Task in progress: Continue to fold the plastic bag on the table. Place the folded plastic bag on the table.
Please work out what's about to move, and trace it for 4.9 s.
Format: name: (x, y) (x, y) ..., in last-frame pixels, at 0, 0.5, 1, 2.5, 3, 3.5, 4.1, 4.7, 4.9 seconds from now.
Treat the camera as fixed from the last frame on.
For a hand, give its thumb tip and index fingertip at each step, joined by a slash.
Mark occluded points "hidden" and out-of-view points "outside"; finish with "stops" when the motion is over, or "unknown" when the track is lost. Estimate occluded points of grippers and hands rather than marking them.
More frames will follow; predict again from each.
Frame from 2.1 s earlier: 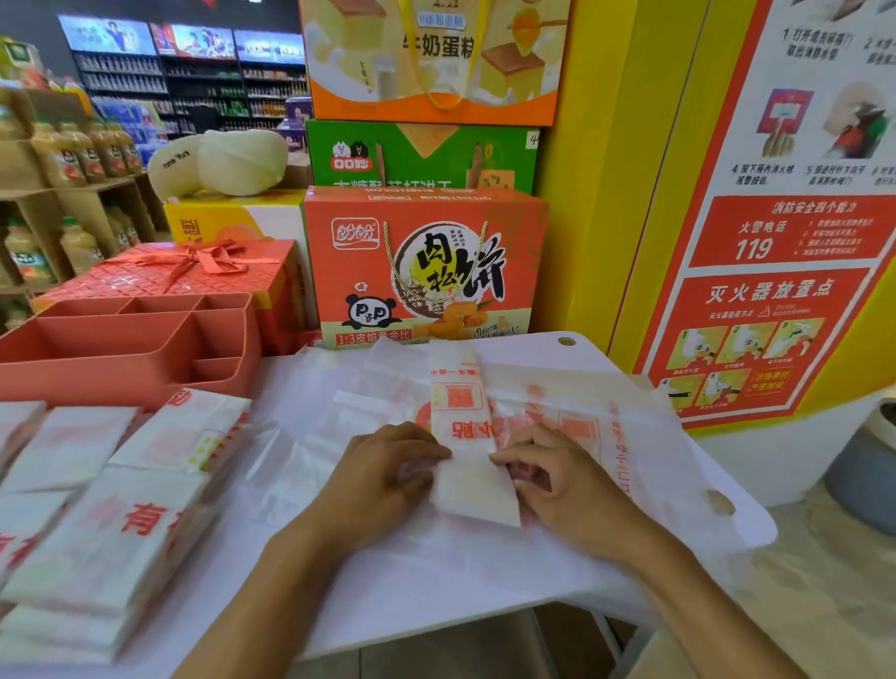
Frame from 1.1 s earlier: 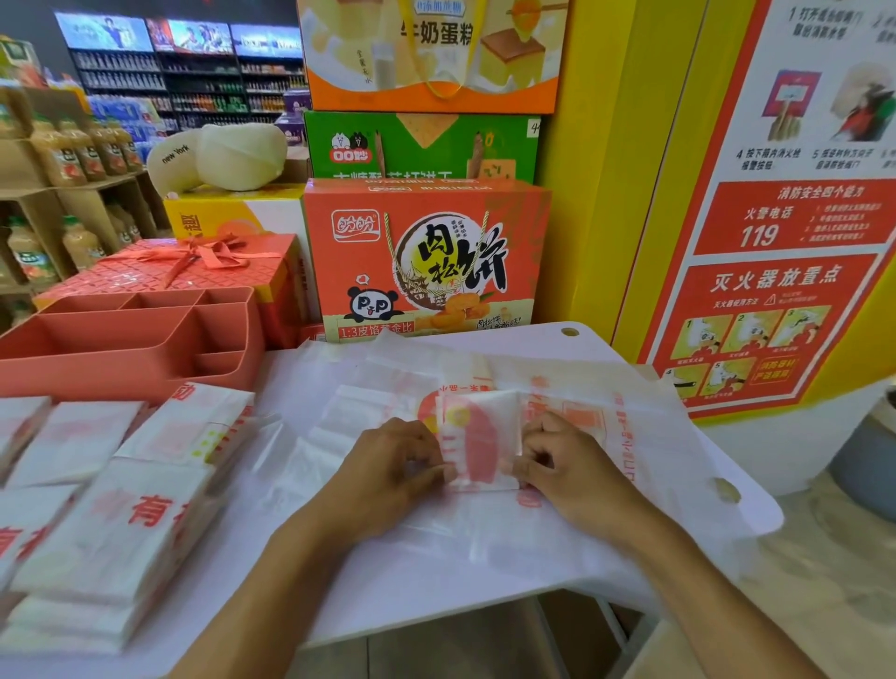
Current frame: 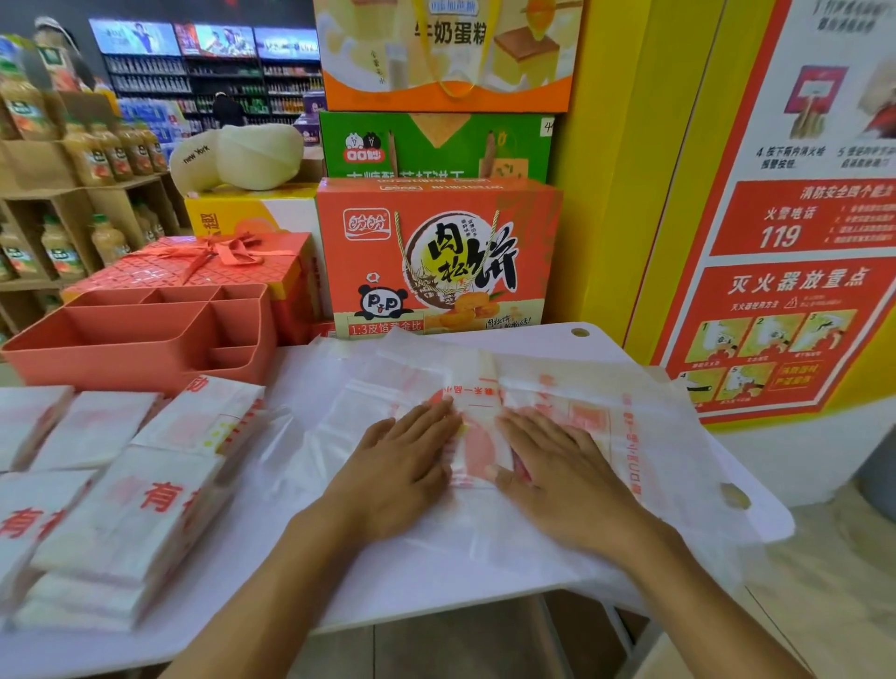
white plastic bag with red print: (477, 434) (473, 420) (471, 425) (475, 451) (435, 482) (300, 453) (1, 389) (1, 408) outside
left hand: (447, 458)/(459, 405) (436, 467)/(451, 425) (439, 450)/(449, 437) (454, 463)/(459, 405) (453, 523)/(437, 452) (279, 476)/(327, 418) outside/(13, 367) (10, 449)/(38, 393) (21, 444)/(19, 385)
right hand: (492, 463)/(501, 404) (490, 461)/(496, 411) (512, 478)/(495, 436) (504, 469)/(497, 411) (530, 470)/(526, 420) (412, 462)/(425, 417) (263, 480)/(312, 417) (265, 482)/(310, 418) (271, 477)/(311, 420)

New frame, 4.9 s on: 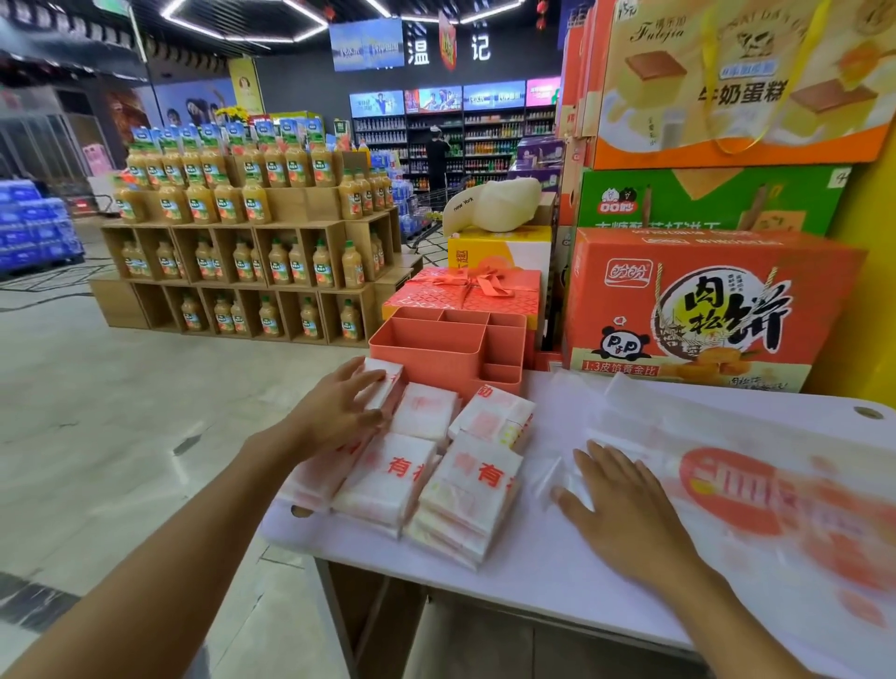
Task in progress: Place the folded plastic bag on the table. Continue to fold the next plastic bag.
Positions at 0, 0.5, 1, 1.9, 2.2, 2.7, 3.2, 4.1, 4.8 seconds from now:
white plastic bag with red print: (770, 504) (770, 504) (770, 504) (770, 504) (769, 513) (776, 526) (784, 537) (781, 525) (787, 525)
left hand: (388, 412)/(382, 370) (390, 406)/(385, 375) (381, 400)/(381, 365) (682, 517)/(682, 458) (776, 645)/(767, 545) (787, 668)/(767, 572) (734, 537)/(711, 550) (845, 623)/(825, 547) (699, 510)/(686, 507)
right hand: (560, 484)/(576, 442) (562, 485)/(575, 443) (561, 480)/(575, 440) (847, 606)/(858, 528) outside outside outside outside outside

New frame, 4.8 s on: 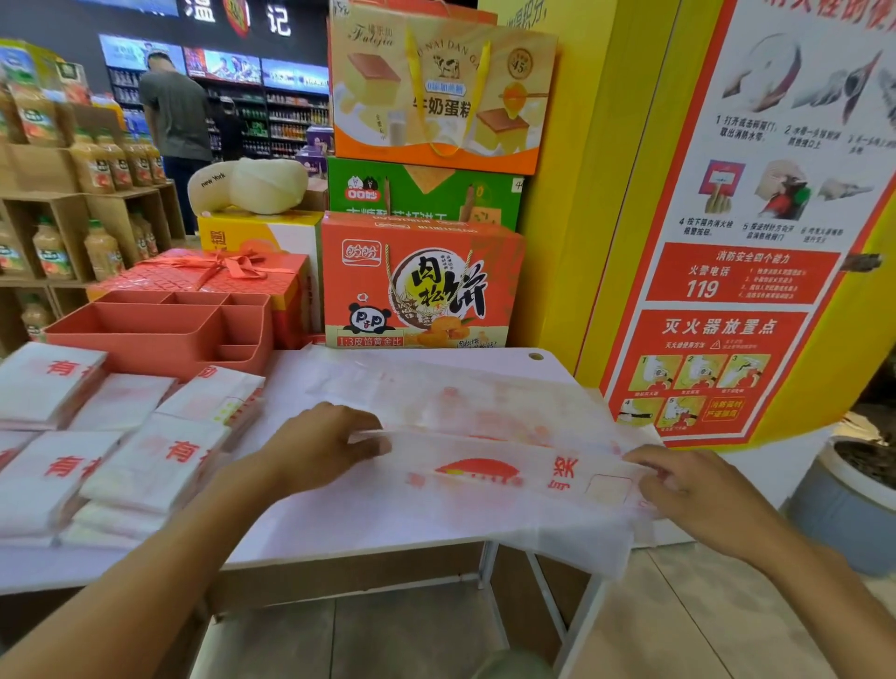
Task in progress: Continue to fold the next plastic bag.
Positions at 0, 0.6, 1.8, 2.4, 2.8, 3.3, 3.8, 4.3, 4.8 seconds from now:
white plastic bag with red print: (490, 448) (486, 455) (488, 434) (485, 442) (467, 433) stops
left hand: (384, 444)/(382, 444) (445, 450)/(451, 432) (418, 416)/(434, 380) (429, 452)/(433, 411) (407, 434)/(400, 414) (323, 418)/(343, 382) (382, 430)/(392, 395) (406, 455)/(404, 432) (377, 416)/(382, 399)
right hand: (640, 477)/(617, 467) (569, 470)/(558, 445) (579, 426)/(566, 402) (541, 446)/(535, 415) (467, 434)/(468, 407) (462, 439)/(469, 406) (453, 447)/(463, 411) (450, 447)/(468, 412) (486, 427)/(494, 418)

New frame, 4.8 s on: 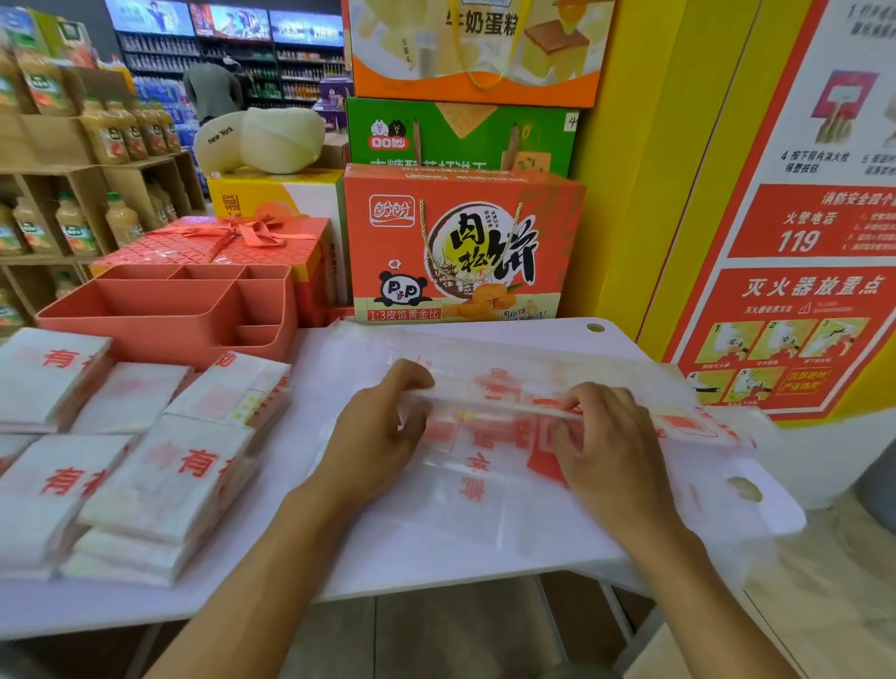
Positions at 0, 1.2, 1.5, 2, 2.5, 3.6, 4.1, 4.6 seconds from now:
white plastic bag with red print: (515, 417) (463, 434) (462, 430) (459, 427) (448, 430) (456, 421) (470, 432) (470, 429)
left hand: (424, 410)/(430, 388) (441, 562)/(468, 544) (434, 553)/(469, 529) (429, 528)/(462, 511) (441, 515)/(446, 493) (439, 478)/(434, 434) (406, 479)/(446, 439) (421, 466)/(442, 456)
right hand: (556, 420)/(566, 409) (491, 418)/(462, 397) (471, 433)/(460, 394) (509, 533)/(479, 470) (500, 499)/(485, 494) (476, 475)/(488, 463) (509, 472)/(481, 446) (502, 505)/(478, 459)

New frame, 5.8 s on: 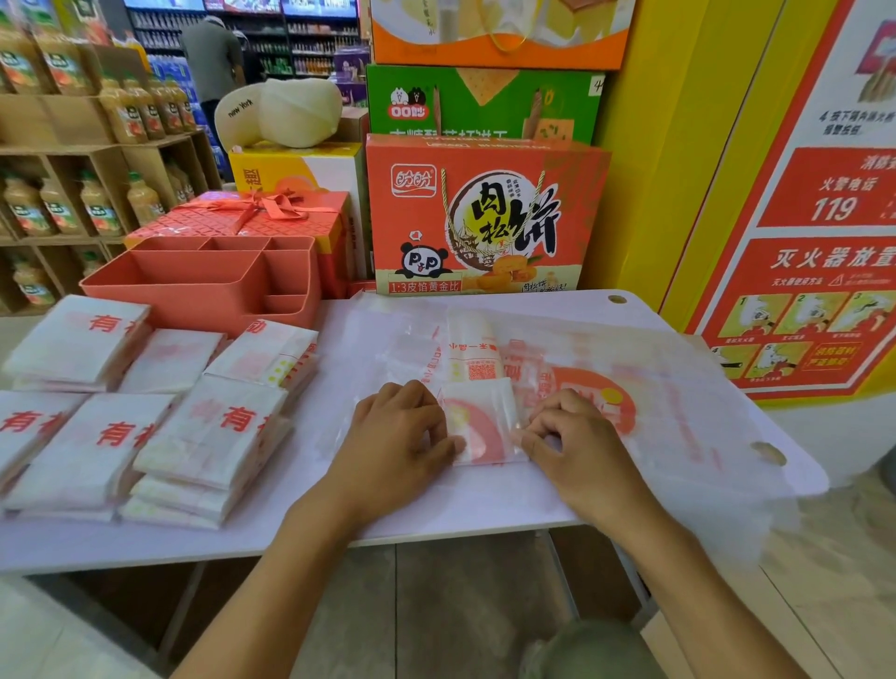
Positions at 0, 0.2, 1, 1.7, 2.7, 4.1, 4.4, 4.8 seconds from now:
white plastic bag with red print: (477, 406) (481, 406) (491, 401) (487, 416) (480, 412) (454, 411) (448, 412) (431, 439)
left hand: (460, 436)/(437, 444) (462, 438)/(460, 382) (458, 430)/(466, 412) (469, 436)/(441, 457) (463, 422)/(446, 394) (442, 427)/(466, 382) (462, 439)/(457, 392) (436, 461)/(435, 411)
right hand: (516, 436)/(533, 451) (511, 438)/(518, 394) (532, 438)/(511, 397) (509, 428)/(531, 452) (517, 411)/(535, 440) (513, 418)/(503, 377) (515, 424)/(501, 385) (480, 438)/(483, 394)

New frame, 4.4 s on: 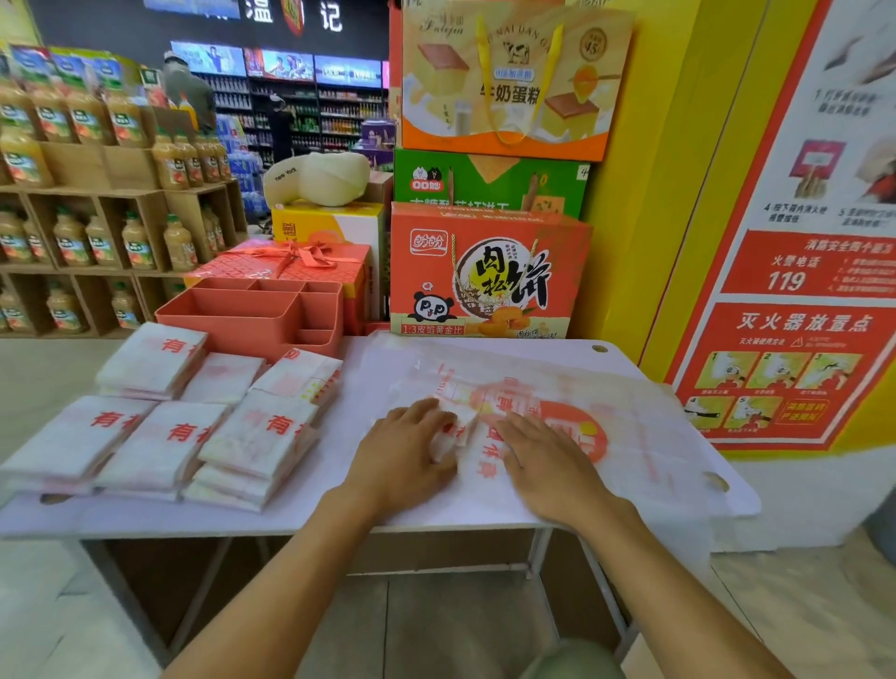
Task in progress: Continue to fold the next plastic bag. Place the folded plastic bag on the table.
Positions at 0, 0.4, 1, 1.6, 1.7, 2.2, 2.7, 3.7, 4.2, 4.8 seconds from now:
white plastic bag with red print: (448, 430) (434, 449) (285, 358) (227, 362) (229, 361) (229, 366) (231, 374) stops
white plastic bag with red print: (553, 424) (553, 424) (553, 424) (553, 424) (553, 424) (553, 424) (553, 424) (552, 445) stops
left hand: (459, 455)/(456, 417) (436, 471)/(437, 431) (286, 385)/(280, 346) (246, 372)/(223, 354) (245, 377)/(229, 347) (243, 378)/(233, 347) (257, 371)/(260, 332) (464, 528)/(466, 457) (422, 440)/(428, 446) (408, 452)/(432, 408)
right hand: (503, 446)/(493, 413) (474, 456)/(478, 420) (373, 444)/(385, 404) (377, 442)/(389, 409) (377, 443)/(389, 408) (378, 443)/(389, 407) (425, 419)/(433, 397) (607, 562)/(594, 477) (714, 478)/(703, 475) (788, 506)/(762, 474)

